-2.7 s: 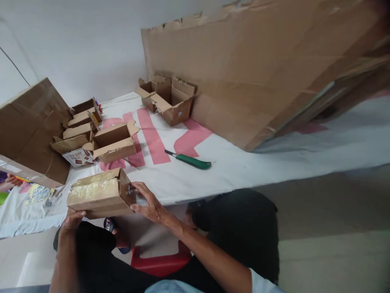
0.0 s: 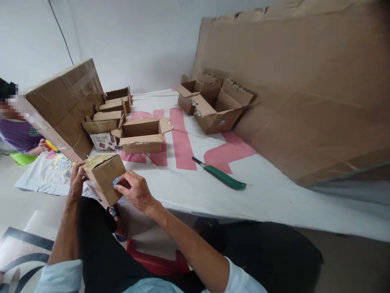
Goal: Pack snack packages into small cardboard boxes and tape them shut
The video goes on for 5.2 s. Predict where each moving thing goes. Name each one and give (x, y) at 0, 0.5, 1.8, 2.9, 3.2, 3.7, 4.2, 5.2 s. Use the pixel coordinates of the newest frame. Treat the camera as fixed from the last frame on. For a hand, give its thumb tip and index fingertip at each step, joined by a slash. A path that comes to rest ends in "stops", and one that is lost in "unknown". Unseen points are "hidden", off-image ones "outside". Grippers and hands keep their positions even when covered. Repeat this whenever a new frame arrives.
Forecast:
small taped cardboard box: (106, 178) (106, 178) (107, 177) (119, 174) (124, 173) (120, 180) stops
small blue and white sticker: (116, 181) (116, 181) (117, 180) (138, 181) (148, 175) (141, 189) (145, 193) (149, 199)
right hand: (114, 185)/(118, 185) (113, 187)/(119, 186) (122, 181)/(119, 182) (142, 183)/(143, 187) (153, 177)/(156, 180) (146, 190)/(149, 193) (152, 188)/(154, 191) (145, 200)/(143, 199)

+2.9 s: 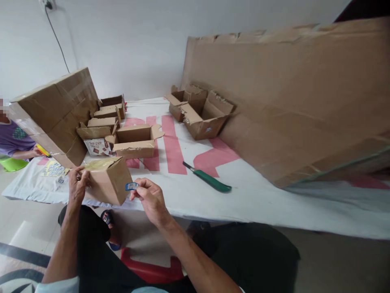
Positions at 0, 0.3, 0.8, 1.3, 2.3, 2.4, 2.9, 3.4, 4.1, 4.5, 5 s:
small blue and white sticker: (131, 186) (141, 180) (134, 194) (137, 198) (141, 204) (141, 204) (142, 202) (145, 196) (140, 197) (141, 200) (142, 202)
right hand: (134, 188)/(136, 192) (145, 182)/(148, 185) (139, 195)/(141, 198) (144, 193)/(146, 196) (137, 205)/(135, 204) (137, 206)/(134, 204) (143, 197)/(140, 205) (143, 194)/(146, 194) (149, 194)/(148, 195) (144, 199)/(145, 204) (146, 197)/(147, 205)

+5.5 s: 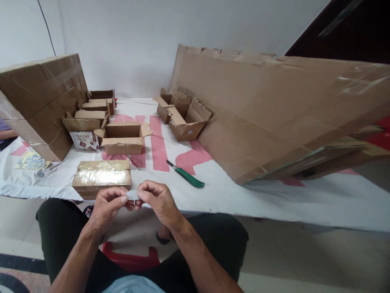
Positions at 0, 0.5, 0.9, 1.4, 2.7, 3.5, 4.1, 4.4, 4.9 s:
right hand: (134, 192)/(138, 199) (138, 192)/(141, 201) (139, 188)/(135, 192) (132, 192)/(136, 201) (131, 197)/(127, 196) (136, 195)/(129, 197) (136, 194)/(128, 199) (136, 193)/(129, 198) (136, 190)/(135, 198)

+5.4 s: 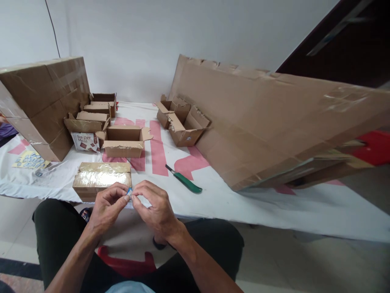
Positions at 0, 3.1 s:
small blue and white sticker: (130, 193) (112, 167)
left hand: (133, 197)/(128, 205) (38, 149)/(36, 153)
right hand: (135, 194)/(132, 201) (111, 161)/(114, 169)

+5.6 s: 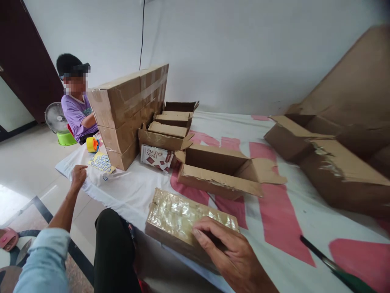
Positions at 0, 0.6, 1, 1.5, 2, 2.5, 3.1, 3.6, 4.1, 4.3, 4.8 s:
small taped cardboard box: (188, 226) (184, 218) (216, 232) (219, 236) (220, 238) (216, 237) (215, 237) (213, 230) (224, 239) (228, 241) (224, 243)
green utility knife: (344, 275) (344, 275) (344, 275) (358, 279) (309, 255) (241, 224) (222, 213) (344, 250) outside outside (304, 250)
right hand: (195, 227)/(194, 237) (257, 264)/(245, 232) (307, 265)/(287, 239) outside (327, 268)/(307, 263) (244, 230)/(236, 228) (227, 217)/(230, 221) (323, 250)/(339, 258) outside outside (303, 253)/(278, 242)

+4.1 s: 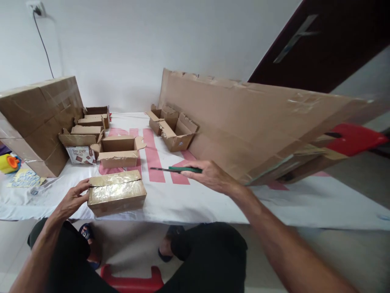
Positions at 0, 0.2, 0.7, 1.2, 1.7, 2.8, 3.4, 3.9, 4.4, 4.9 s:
green utility knife: (180, 169) (179, 185) (131, 177) (117, 172) (125, 173) (186, 171) (188, 199) stops
left hand: (96, 194)/(99, 188) (97, 194)/(101, 185) (98, 197)/(102, 184) (98, 196)/(102, 182) (98, 196)/(102, 183) (104, 196)/(109, 182) (106, 190)/(102, 171) (95, 190)/(92, 175) (102, 223)/(96, 180) (102, 212)/(95, 177)
right hand: (181, 172)/(180, 172) (180, 186)/(178, 187) (134, 179)/(131, 180) (119, 173)/(122, 174) (121, 179)/(129, 177) (184, 175)/(179, 173) (153, 200)/(149, 195) (151, 209)/(151, 216) (127, 198)/(119, 177) (127, 205)/(121, 175)

